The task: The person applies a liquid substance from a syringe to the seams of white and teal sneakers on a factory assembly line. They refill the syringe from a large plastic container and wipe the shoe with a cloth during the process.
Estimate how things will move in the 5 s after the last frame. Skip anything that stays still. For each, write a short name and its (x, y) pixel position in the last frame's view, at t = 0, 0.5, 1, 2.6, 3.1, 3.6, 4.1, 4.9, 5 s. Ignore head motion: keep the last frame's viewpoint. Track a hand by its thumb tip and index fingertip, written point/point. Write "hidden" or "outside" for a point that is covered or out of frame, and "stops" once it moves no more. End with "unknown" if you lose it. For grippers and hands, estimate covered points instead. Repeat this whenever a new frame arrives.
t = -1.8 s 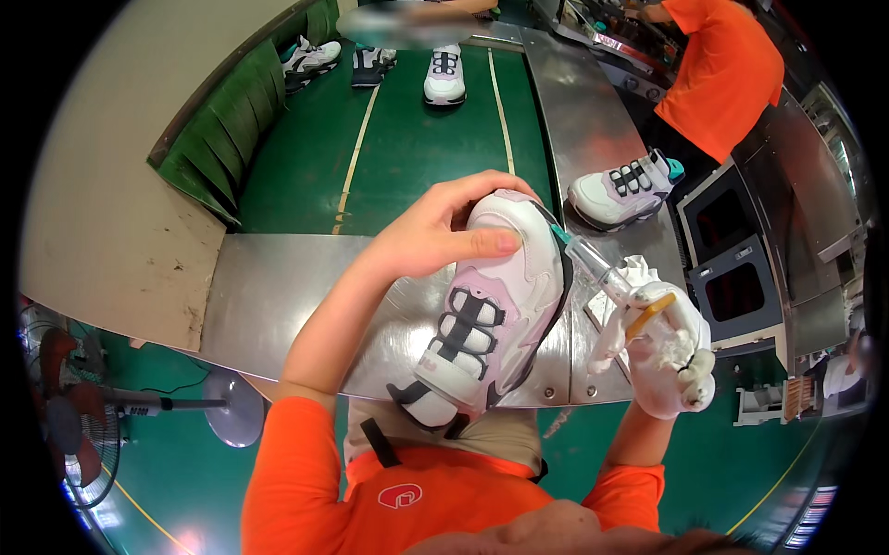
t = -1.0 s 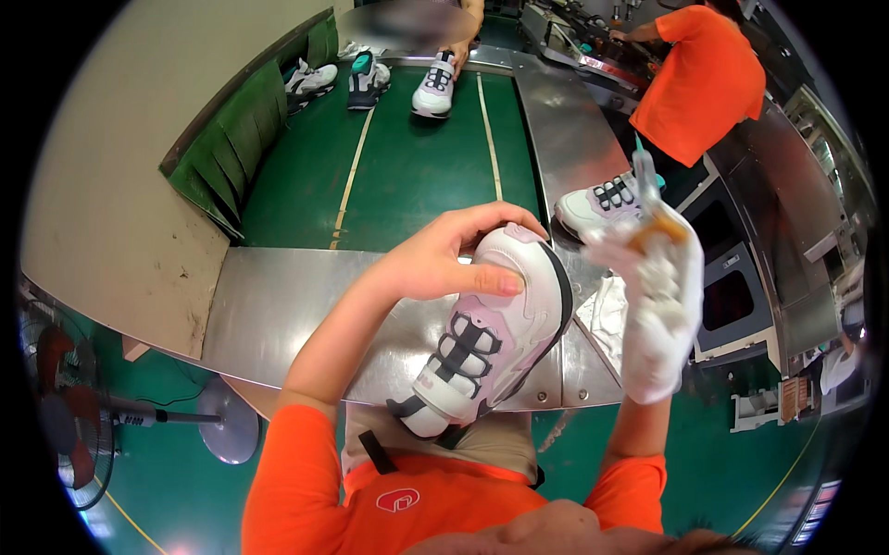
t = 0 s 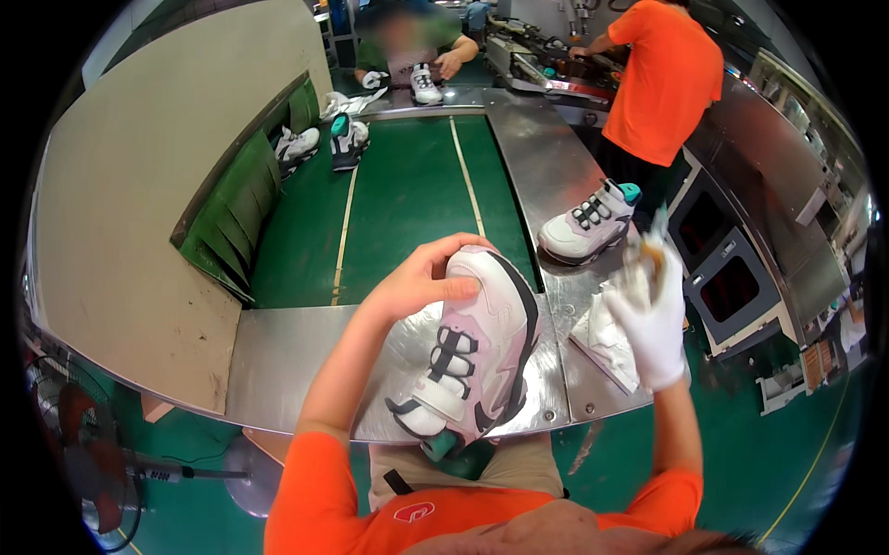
white, pink and teal sneaker: (475, 347) (453, 335) (455, 335) (468, 335) stops
syringe with orange flange: (653, 247) (616, 352) (619, 354) (555, 307) (534, 292) (540, 315) (539, 326) (584, 337) (610, 337)
teal syringe needle tip: (663, 211) (630, 327) (626, 330) (517, 279) (498, 267) (509, 287) (512, 297) (562, 302) (599, 300)
left hand: (481, 290)/(491, 251) (440, 255)/(454, 245) (440, 255)/(455, 252) (454, 262)/(452, 242) stops
right hand: (607, 293)/(643, 242) (577, 389)/(609, 354) (583, 392)/(613, 360) (634, 380)/(580, 318) (618, 355)/(552, 293) (595, 380)/(553, 323) (588, 391)/(549, 344) (609, 420)/(596, 354) (598, 409)/(608, 354)

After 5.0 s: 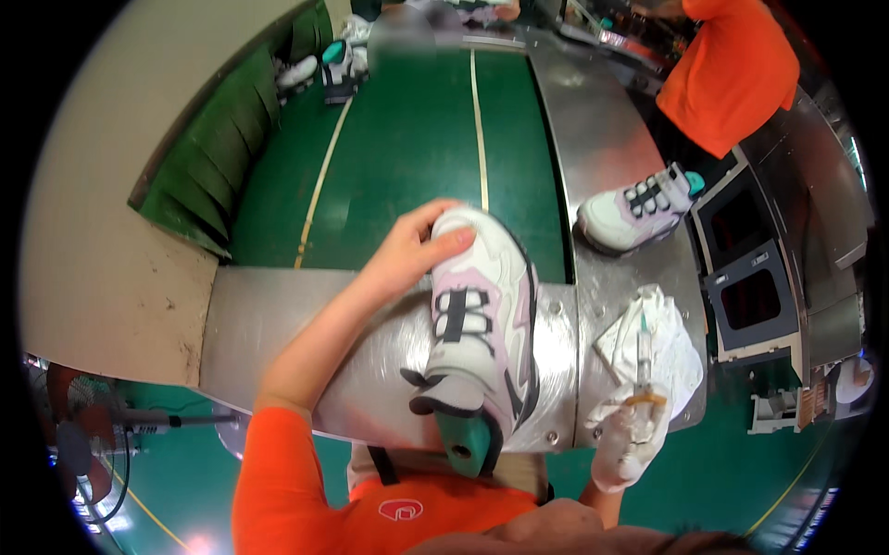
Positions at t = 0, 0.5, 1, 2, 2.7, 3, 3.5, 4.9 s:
white, pink and teal sneaker: (476, 330) (473, 79) (474, 94) stops
white, pink and teal sneaker: (638, 210) (638, 210) (638, 210) (440, 422) (390, 413) (386, 406) (377, 404) (408, 406)
syringe with orange flange: (645, 370) (646, 395) (643, 402) (646, 412) (591, 423) (502, 404) (482, 400) (542, 430)
teal syringe needle tip: (643, 322) (666, 369) (663, 373) hidden (558, 395) (449, 380) (434, 381) (500, 409)
left hand: (472, 234)/(474, 215) (426, 78)/(423, 90) (591, 153)/(577, 145) (464, 460)/(501, 414) (374, 456)/(392, 459) (376, 452)/(397, 450) (375, 454)/(396, 449) (384, 457)/(390, 447)
right hand: (609, 452)/(636, 387) (582, 425)/(626, 395) (584, 427)/(629, 401) (609, 455)/(631, 412) (607, 469)/(598, 413) (598, 477)/(528, 402) (590, 472)/(503, 395) (628, 488)/(566, 427)

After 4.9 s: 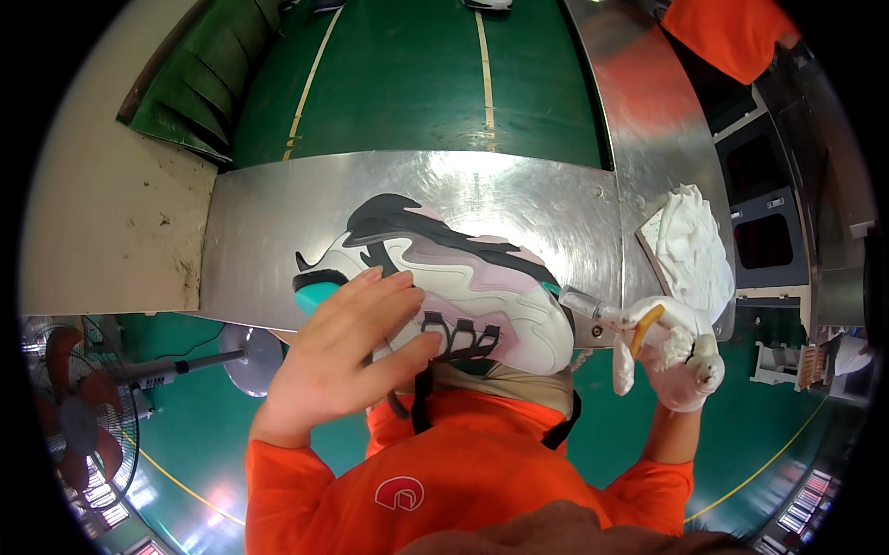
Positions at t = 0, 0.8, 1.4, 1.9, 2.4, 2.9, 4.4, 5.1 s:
white, pink and teal sneaker: (444, 289) (448, 317) (451, 320) (454, 316) (488, 285) (509, 273) (430, 250) (452, 239)
syringe with orange flange: (600, 312) (611, 342) (611, 364) (609, 370) (574, 354) (549, 344) (535, 214) (690, 232)
teal syringe needle tip: (551, 289) (578, 313) (588, 329) (593, 334) (572, 309) (550, 302) (461, 172) (695, 188)
left hand: (415, 356)/(425, 340) (432, 393)/(435, 378) (430, 389)/(436, 377) (429, 386)/(439, 374) (432, 333)/(441, 281) (468, 325)/(489, 235) (353, 153)/(387, 118) (396, 142)/(405, 118)
right hand: (704, 378)/(620, 314) (692, 420)/(617, 342) (676, 444)/(609, 367) (651, 460)/(601, 372) (543, 456)/(567, 380) (516, 430)/(539, 378) (653, 343)/(559, 227) (651, 292)/(682, 245)

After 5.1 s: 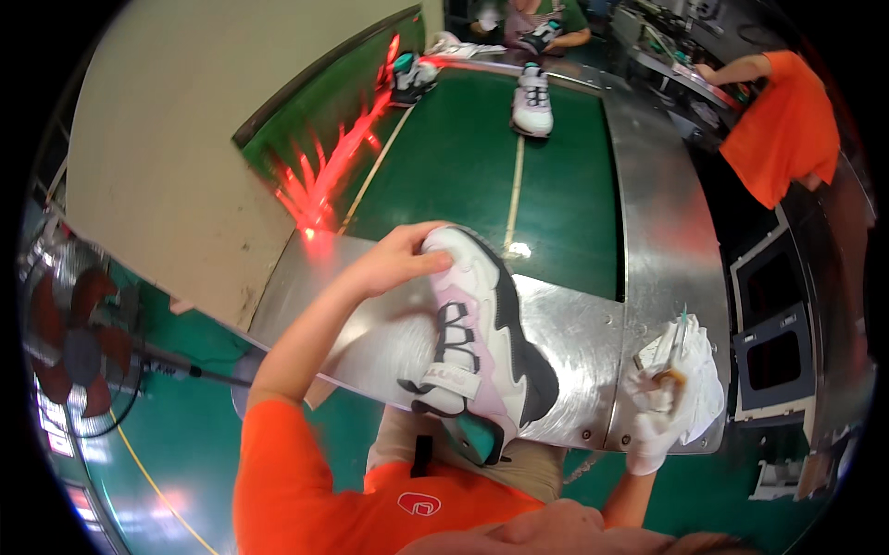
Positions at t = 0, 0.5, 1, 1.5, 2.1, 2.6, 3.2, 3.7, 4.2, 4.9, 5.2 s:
white, pink and teal sneaker: (479, 340) (564, 135) (553, 118) stops
syringe with orange flange: (676, 354) (665, 397) (665, 396) (654, 378) hidden hidden hidden (385, 268) (653, 376) (615, 280) (639, 365)
large white plastic container: hidden hidden hidden (381, 349) (381, 349) (381, 349) (389, 347) (331, 415) (288, 400) (442, 337) (442, 337)
teal syringe needle tip: (685, 316) (683, 378) (679, 376) hidden hidden hidden hidden hidden hidden (629, 231) (642, 308)
left hand: (452, 257)/(462, 237) (509, 112)/(506, 128) (558, 168)/(534, 168) (495, 450)/(474, 390) (392, 390)/(389, 385) (404, 361)/(392, 353) (402, 339)/(391, 337) (348, 429)/(318, 417) (282, 425)/(224, 376) (460, 354)/(508, 259) (465, 436)/(507, 383)
right hand: (635, 404)/(669, 366) (615, 424)/(651, 402) (615, 421)/(652, 399) (630, 396)/(651, 372) (426, 314)/(428, 275) (404, 297)/(411, 253) (385, 278)/(380, 237) (384, 312)/(392, 266) (654, 385)/(654, 370) (561, 366)/(581, 296) (617, 433)/(623, 403)

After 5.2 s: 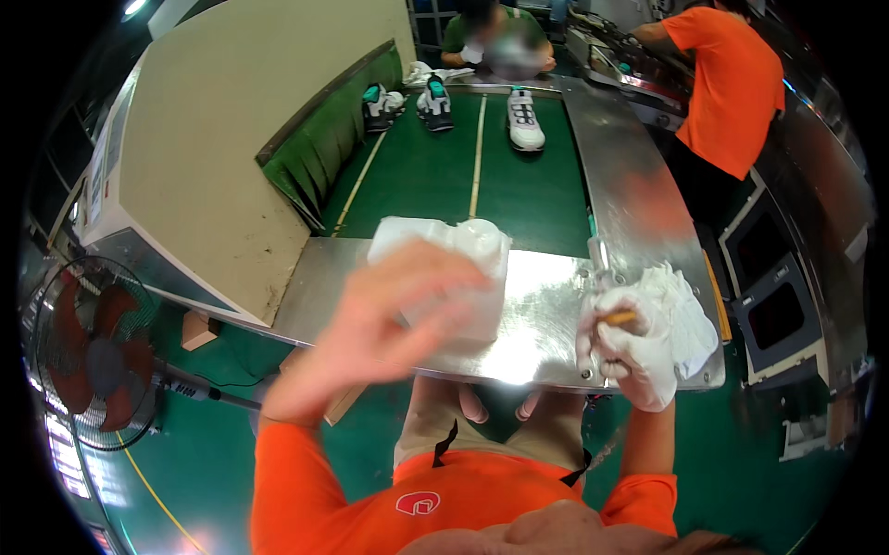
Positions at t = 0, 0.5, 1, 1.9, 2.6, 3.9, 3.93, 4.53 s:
syringe with orange flange: (603, 271) (630, 353) (618, 372) (656, 375) (670, 350) (514, 209) (510, 210) (555, 263)
teal syringe needle tip: (592, 225) (605, 275) (612, 304) hidden (612, 276) hidden hidden hidden
left hand: (467, 322)/(491, 274) (630, 302)/(642, 335) (621, 295)/(613, 297) (621, 287)/(620, 280) (607, 290)/(622, 254) (451, 297)/(413, 215) (452, 297)/(415, 215) (445, 302)/(415, 217)
right hand: (601, 333)/(599, 307) (631, 390)/(633, 375) (623, 389)/(621, 370) (654, 389)/(651, 360) (664, 387)/(681, 345) (534, 196)/(555, 183) (529, 196)/(546, 182) (607, 274)/(586, 249)

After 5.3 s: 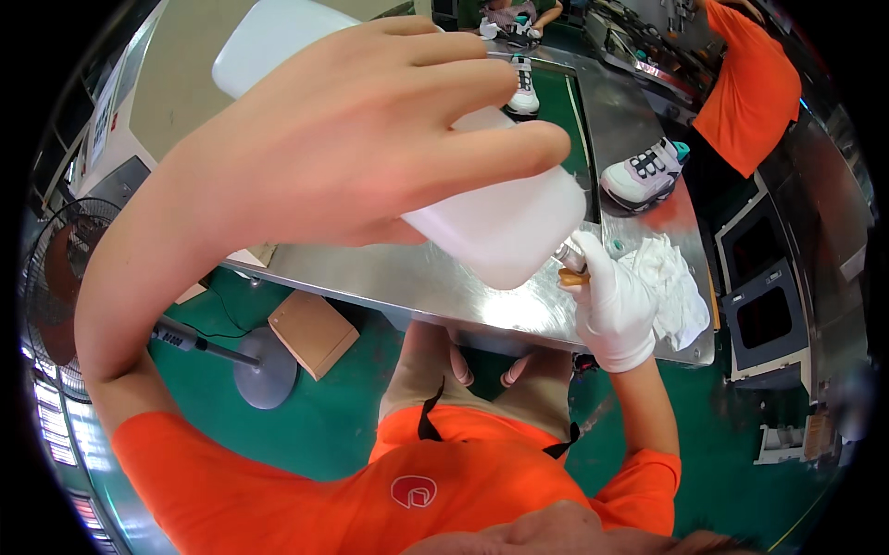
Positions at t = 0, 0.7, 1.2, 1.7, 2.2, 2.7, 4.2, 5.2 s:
syringe with orange flange: (569, 259) (539, 261) (441, 352) (413, 215) (422, 181) (430, 173) (658, 295) (645, 287)
large white plastic container: (444, 187) (394, 194) (318, 365) (311, 398) (382, 353) (391, 312) hidden hidden
left hand: (441, 189)/(551, 146) (363, 222)/(463, 148) (313, 382)/(287, 326) (321, 403)/(298, 394) (395, 350)/(377, 344) (405, 332)/(387, 321) (642, 272)/(644, 269) (564, 273)/(565, 268)
right hand: (570, 270)/(582, 231) (545, 290)/(596, 220) (462, 379)/(476, 347) (422, 215)/(426, 236) (434, 164)/(411, 186) (442, 159)/(421, 182) (663, 297)/(658, 315) (633, 288)/(637, 285)

